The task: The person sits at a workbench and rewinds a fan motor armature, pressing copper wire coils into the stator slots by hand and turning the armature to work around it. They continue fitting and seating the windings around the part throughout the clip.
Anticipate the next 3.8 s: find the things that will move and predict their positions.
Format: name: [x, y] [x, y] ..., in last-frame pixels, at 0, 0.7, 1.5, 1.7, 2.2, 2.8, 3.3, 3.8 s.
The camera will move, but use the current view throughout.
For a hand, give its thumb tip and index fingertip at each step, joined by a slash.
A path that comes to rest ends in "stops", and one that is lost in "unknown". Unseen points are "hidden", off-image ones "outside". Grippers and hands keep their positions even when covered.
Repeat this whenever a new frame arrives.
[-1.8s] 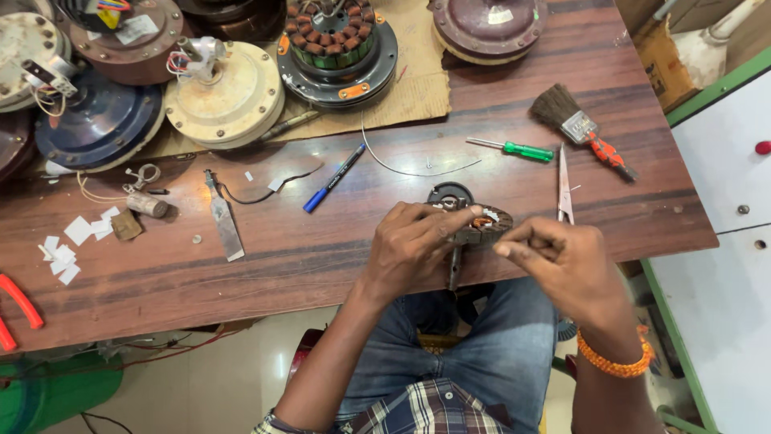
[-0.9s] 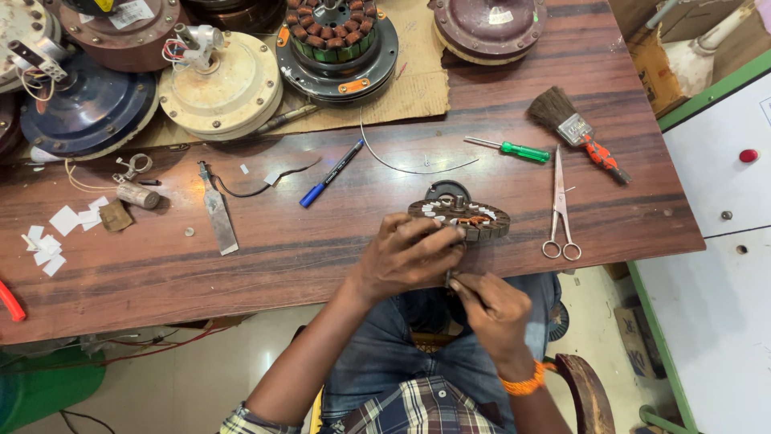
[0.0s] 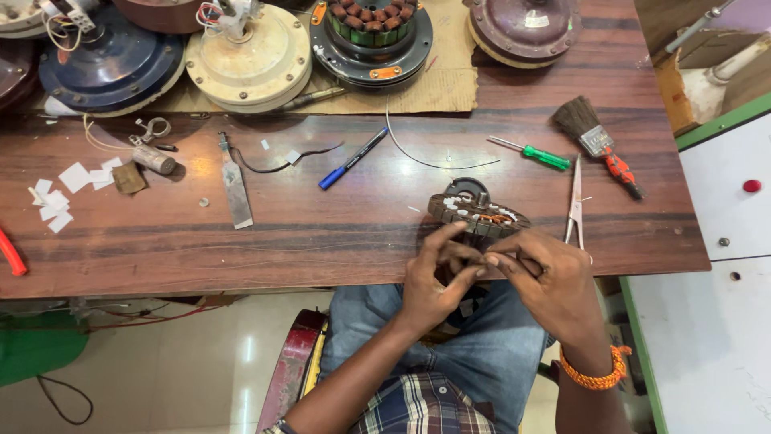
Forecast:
fan motor stator with shaft: [478, 219] [473, 217] [507, 221] [504, 221] [498, 227] [497, 229] [502, 211] [493, 206]
thin copper wire: [483, 258] [480, 206] [540, 218] [512, 247] hidden hidden hidden [504, 234]
left hand: [478, 267]/[459, 220] [476, 250]/[433, 202] [488, 240]/[514, 204] [483, 238]/[506, 204] [477, 249]/[502, 215] [464, 261]/[492, 252] [461, 229]/[477, 222] [480, 233]/[476, 225]
right hand: [492, 257]/[498, 248] [486, 205]/[489, 204] [550, 217]/[548, 217] [526, 253]/[524, 250] [486, 260]/[490, 260] [473, 258]/[476, 260] [477, 242]/[478, 233] [511, 243]/[520, 236]

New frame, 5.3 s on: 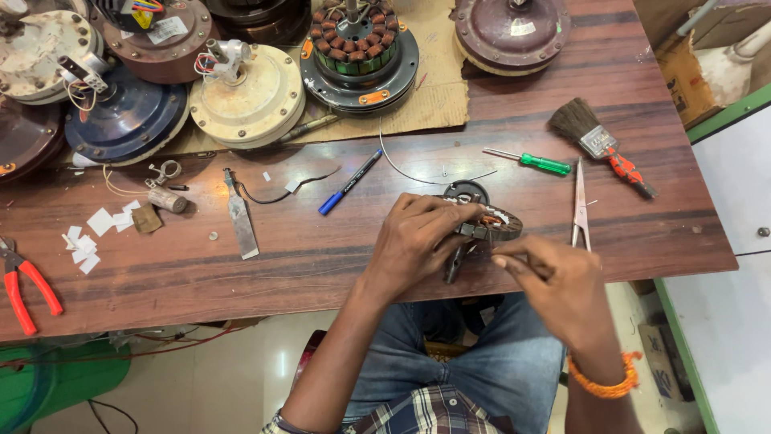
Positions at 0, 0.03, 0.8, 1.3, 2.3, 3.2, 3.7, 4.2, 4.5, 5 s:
fan motor stator with shaft: [481, 225] [480, 225] [476, 227] [469, 225] [465, 219] [480, 227] [476, 233] [483, 235] stops
thin copper wire: [492, 250] [489, 251] [475, 267] [466, 277] [483, 197] [487, 261] hidden hidden hidden hidden
left hand: [468, 242]/[478, 207] [466, 242]/[477, 208] [449, 252]/[490, 241] [465, 282]/[462, 256] [455, 236]/[448, 236] [470, 247]/[484, 209] [455, 245]/[482, 209] [457, 246]/[485, 223] [461, 246]/[486, 223] [449, 250]/[501, 252]
right hand: [503, 262]/[506, 249] [500, 261]/[502, 249] [466, 257]/[467, 252] [477, 287]/[475, 276] [491, 191]/[497, 188] [497, 271]/[498, 263] [472, 268]/[467, 260] [468, 273]/[465, 267] stops

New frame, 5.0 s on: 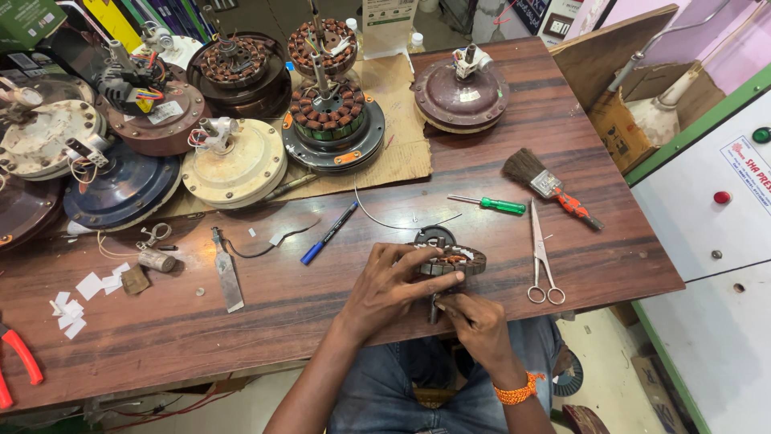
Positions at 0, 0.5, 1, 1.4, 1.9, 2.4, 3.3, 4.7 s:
fan motor stator with shaft: [447, 260] [447, 263] [445, 268] [430, 273] [428, 272] [421, 271] [449, 268] [434, 271]
thin copper wire: hidden hidden hidden hidden [447, 306] [431, 262] [484, 258] [446, 303]
left hand: [419, 282]/[462, 278] [424, 297]/[440, 283] [421, 302]/[424, 292] [418, 311]/[421, 298] [425, 309]/[418, 301] [429, 295]/[420, 294] [444, 285]/[456, 257] [435, 310]/[433, 299]
right hand: [445, 304]/[441, 298] [447, 305]/[444, 299] [450, 310]/[448, 305] [435, 318]/[434, 311] [456, 312]/[458, 301] [434, 262]/[435, 256] [498, 260]/[494, 257] [457, 301]/[458, 292]

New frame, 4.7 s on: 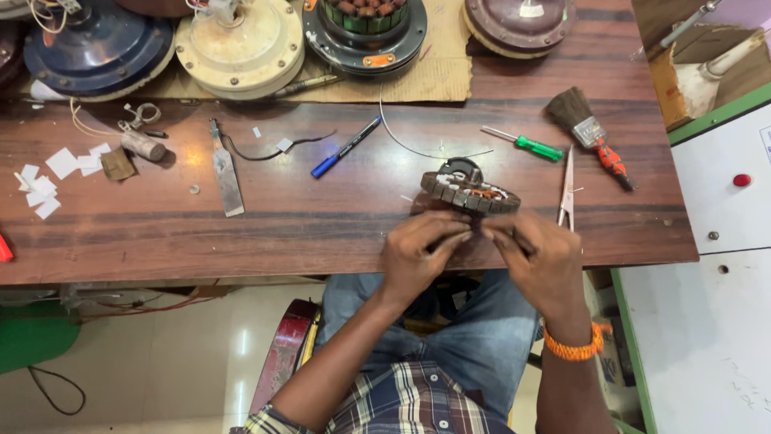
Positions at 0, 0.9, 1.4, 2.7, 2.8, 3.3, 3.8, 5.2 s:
fan motor stator with shaft: [470, 195] [470, 176] [477, 190] [478, 190] [479, 189] [481, 194] [473, 195] [482, 195]
thin copper wire: [477, 230] [487, 211] [493, 200] hidden hidden hidden [468, 260] [499, 221]
left hand: [463, 236]/[464, 225] [479, 214]/[479, 188] [468, 210]/[484, 179] [467, 207]/[484, 179] [467, 208]/[485, 179] [466, 213]/[488, 183] [451, 250]/[461, 238] [467, 215]/[489, 176]
right hand: [490, 229]/[493, 220] [508, 162]/[510, 167] [502, 209]/[506, 206] [492, 224]/[488, 214] [485, 231]/[477, 219] [476, 237]/[470, 228] [476, 277]/[480, 270] [511, 229]/[517, 221]

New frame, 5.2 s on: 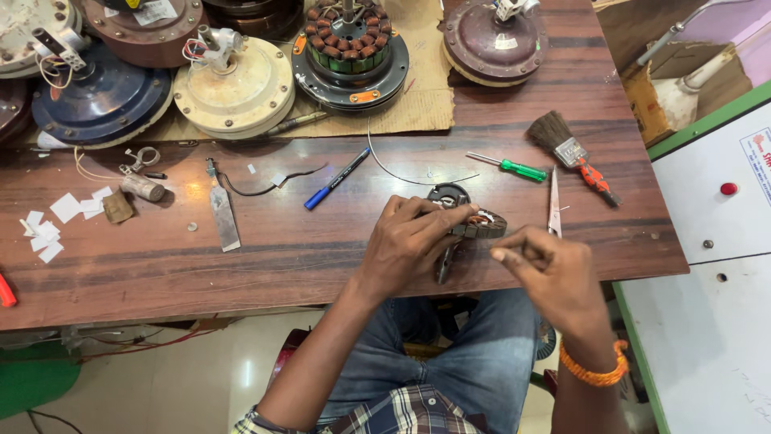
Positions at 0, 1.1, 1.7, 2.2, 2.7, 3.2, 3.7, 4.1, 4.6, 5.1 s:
fan motor stator with shaft: [467, 224] [459, 230] [446, 224] [455, 217] [458, 220] [466, 228] [462, 226] [463, 227] [467, 227] [458, 226]
thin copper wire: [488, 247] hidden [452, 217] [475, 197] [493, 203] [489, 226] [484, 251] hidden hidden hidden
left hand: [454, 244]/[473, 207] [439, 279]/[447, 258] [444, 253]/[441, 258] [452, 233]/[445, 241] [457, 233]/[448, 244] [450, 240]/[472, 217] [450, 242]/[467, 215] [449, 245]/[467, 216] [435, 250]/[477, 239] [452, 295]/[464, 266]
right hand: [499, 255]/[505, 247] [478, 284]/[481, 275] [461, 215]/[458, 205] [480, 191]/[486, 191] [502, 197]/[505, 193] [533, 201]/[528, 199] [508, 259]/[506, 254] [467, 270]/[464, 262] [472, 272]/[462, 263] [470, 292]/[465, 283]

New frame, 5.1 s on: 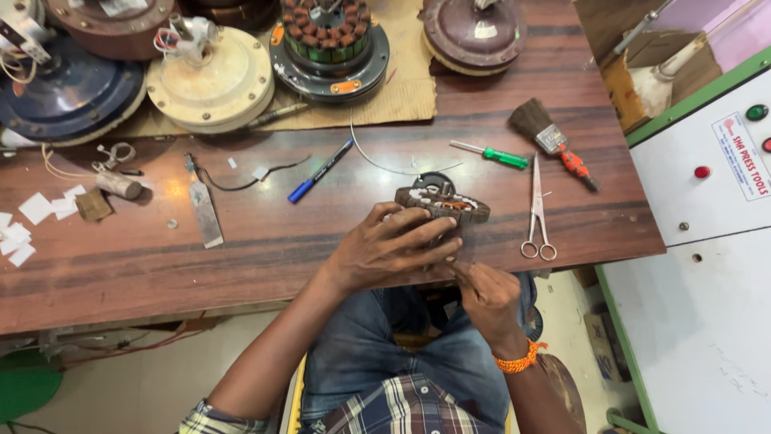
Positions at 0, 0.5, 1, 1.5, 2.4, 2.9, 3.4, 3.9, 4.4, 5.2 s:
fan motor stator with shaft: [443, 205] [437, 203] [432, 202] [443, 196] [447, 203] [442, 201] [446, 197] [444, 201] [433, 201] [459, 203]
thin copper wire: hidden [444, 234] [460, 201] [474, 173] [472, 216] [453, 227] [455, 238] [457, 249] [440, 194] [500, 193]
left hand: [440, 272]/[451, 243] [428, 248]/[422, 240] [431, 226]/[423, 228] [440, 219]/[431, 214] [438, 221]/[449, 182] [436, 219]/[446, 178] [439, 250]/[460, 218] [438, 249]/[442, 235] [432, 231]/[428, 235] [454, 223]/[469, 179]
right hand: [457, 270]/[452, 261] [451, 235]/[456, 228] [446, 180]/[450, 174] [480, 164]/[491, 159] [480, 220]/[482, 214] [463, 232]/[465, 221] [455, 242]/[451, 237] [470, 258]/[474, 248] [446, 191]/[450, 186] [511, 190]/[511, 187]

